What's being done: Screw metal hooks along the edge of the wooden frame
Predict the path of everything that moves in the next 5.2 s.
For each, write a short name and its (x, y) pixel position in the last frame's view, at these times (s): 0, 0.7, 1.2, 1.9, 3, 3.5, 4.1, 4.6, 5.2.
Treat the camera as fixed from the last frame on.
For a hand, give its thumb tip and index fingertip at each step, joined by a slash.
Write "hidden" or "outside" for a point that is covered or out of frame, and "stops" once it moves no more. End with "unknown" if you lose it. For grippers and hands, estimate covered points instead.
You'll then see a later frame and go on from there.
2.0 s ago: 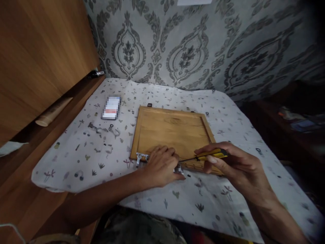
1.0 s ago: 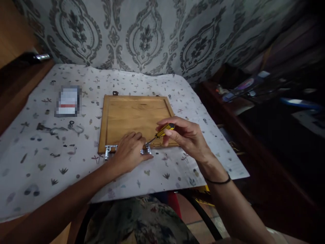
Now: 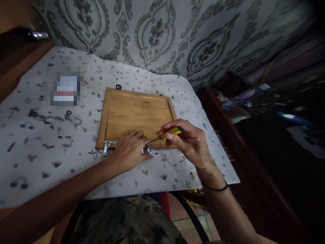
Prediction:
yellow and black screwdriver: (167, 135) (160, 135) (164, 134) (162, 134) (164, 134) (163, 135) (162, 134) (164, 136) (162, 140)
right hand: (162, 134)/(161, 129) (166, 129)/(159, 132) (173, 130)/(161, 129) (161, 133)/(155, 125) (157, 132)/(158, 133) (161, 130)/(162, 130) (167, 111)/(162, 131) (176, 112)/(160, 126) (179, 121)/(167, 149)

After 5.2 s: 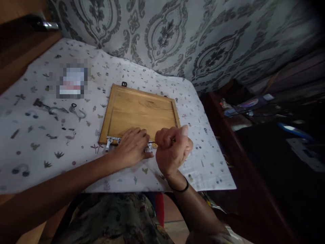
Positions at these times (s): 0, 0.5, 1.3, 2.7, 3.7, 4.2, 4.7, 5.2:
yellow and black screwdriver: (168, 140) (164, 138) (166, 135) (170, 135) (171, 132) (174, 130) (180, 131) (184, 130)
left hand: (153, 153)/(146, 145) (152, 153)/(151, 141) (152, 154)/(148, 142) (150, 153)/(146, 143) (178, 133)/(170, 131) (181, 131)/(178, 131) (201, 123)/(172, 135) (200, 117)/(183, 121)
right hand: (188, 122)/(172, 148) (170, 136)/(169, 149) (177, 123)/(160, 131) (184, 118)/(163, 128) (149, 154)/(150, 156) stops

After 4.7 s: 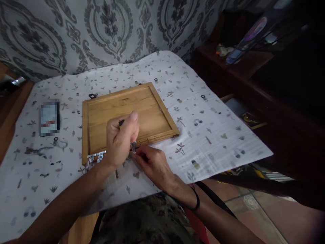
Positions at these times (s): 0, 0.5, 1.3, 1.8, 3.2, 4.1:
yellow and black screwdriver: (125, 129) (128, 128) (131, 133) (138, 139) (129, 133) (135, 142)
left hand: (142, 111)/(125, 137) (135, 106)/(130, 116) (140, 106)/(136, 122) (161, 113)/(149, 120) (144, 101)/(135, 111) (161, 109)/(145, 124)

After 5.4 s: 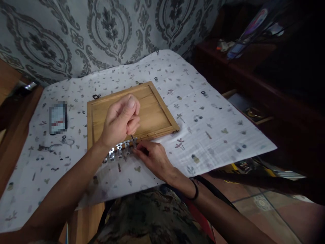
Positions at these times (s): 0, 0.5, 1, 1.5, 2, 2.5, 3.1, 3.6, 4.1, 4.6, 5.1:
yellow and black screwdriver: (130, 131) (119, 132) (124, 131) (130, 130) (137, 127) (139, 128) (140, 127) (142, 127) (139, 127) (139, 125) (135, 131)
left hand: (142, 95)/(134, 115) (124, 98)/(121, 117) (117, 96)/(122, 117) (126, 99)/(127, 119) (142, 110)/(146, 120) (145, 105)/(143, 121) (144, 106)/(142, 125) (151, 105)/(145, 127) (141, 103)/(141, 125) (145, 100)/(140, 126) (135, 104)/(136, 125)

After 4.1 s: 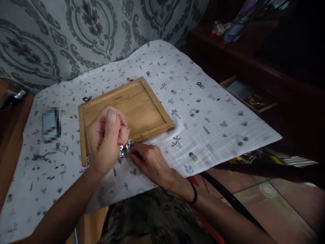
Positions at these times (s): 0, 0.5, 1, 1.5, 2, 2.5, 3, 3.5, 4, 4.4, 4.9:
yellow and black screwdriver: (117, 134) (119, 131) (114, 139) (109, 135) (113, 135) (119, 133) (63, 131) (45, 205) (83, 199) (103, 196) (112, 188)
left hand: (114, 107)/(122, 131) (121, 103)/(122, 131) (109, 109)/(116, 132) (104, 99)/(109, 123) (116, 105)/(117, 126) (129, 110)/(120, 126) (10, 72)/(14, 100) (22, 187)/(41, 198) outside/(76, 220) (56, 171)/(66, 163) (49, 162)/(56, 160)
right hand: (130, 154)/(129, 156) (130, 155)/(130, 156) (130, 154)/(130, 156) (131, 154)/(130, 156) (131, 154)/(130, 156) (130, 154)/(130, 156) (132, 154)/(131, 156) (130, 152)/(128, 144) (103, 199)/(85, 174) (94, 199)/(90, 195) (101, 192)/(101, 187)

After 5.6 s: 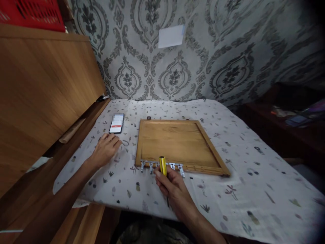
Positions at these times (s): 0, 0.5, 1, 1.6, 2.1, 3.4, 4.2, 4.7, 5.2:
yellow and black screwdriver: (164, 173) (166, 176) (212, 195) (205, 178) (203, 177) (207, 180) (204, 180) (214, 176) (210, 178)
silver metal hook: hidden (151, 164) (194, 179) (193, 171) stops
left hand: (117, 144)/(120, 147) (141, 168)/(149, 168) (154, 169)/(154, 172) (177, 164)/(175, 165) (179, 160)/(185, 167) (183, 165)/(186, 167) stops
right hand: (155, 169)/(153, 172) (155, 174)/(158, 182) (196, 188)/(200, 200) (193, 179)/(194, 181) (193, 179)/(195, 182) (201, 180)/(205, 189) (196, 179)/(197, 185) (206, 173)/(197, 172) (205, 177)/(199, 178)

